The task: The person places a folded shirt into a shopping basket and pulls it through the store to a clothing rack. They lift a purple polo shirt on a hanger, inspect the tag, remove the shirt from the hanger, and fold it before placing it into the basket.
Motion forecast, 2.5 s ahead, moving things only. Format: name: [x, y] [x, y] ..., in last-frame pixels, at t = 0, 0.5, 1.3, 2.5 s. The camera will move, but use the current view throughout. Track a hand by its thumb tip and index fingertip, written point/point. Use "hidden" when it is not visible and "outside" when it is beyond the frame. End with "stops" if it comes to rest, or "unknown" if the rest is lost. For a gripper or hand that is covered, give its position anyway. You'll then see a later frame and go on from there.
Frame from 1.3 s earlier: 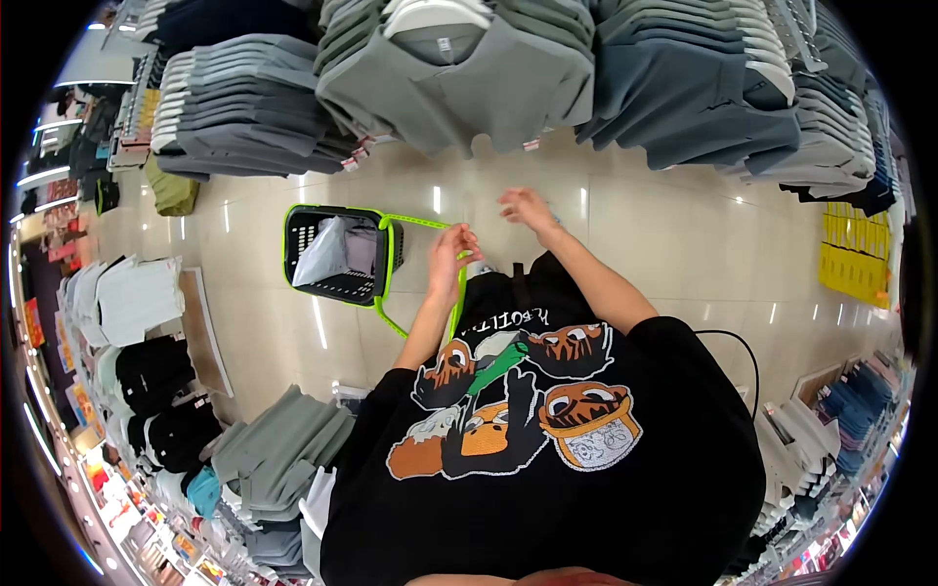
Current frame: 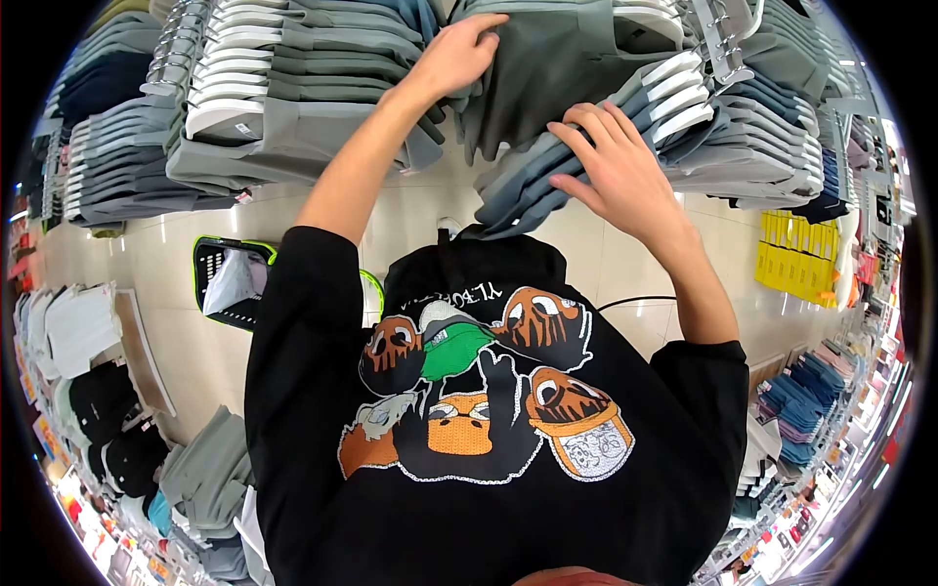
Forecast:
blue polo shirt on white hanger: [550, 190] [549, 195] [583, 130] [557, 164]
bunch of blue and grey-green shirts on hangers: [601, 123] [604, 115] [621, 57] hidden
left hand: [497, 35]/[503, 16] [506, 40]/[507, 21] [529, 86]/[511, 68] [441, 133]/[427, 143]
right hand: [560, 178]/[562, 129] [575, 189]/[572, 143] [697, 155]/[711, 146] [666, 217]/[665, 177]

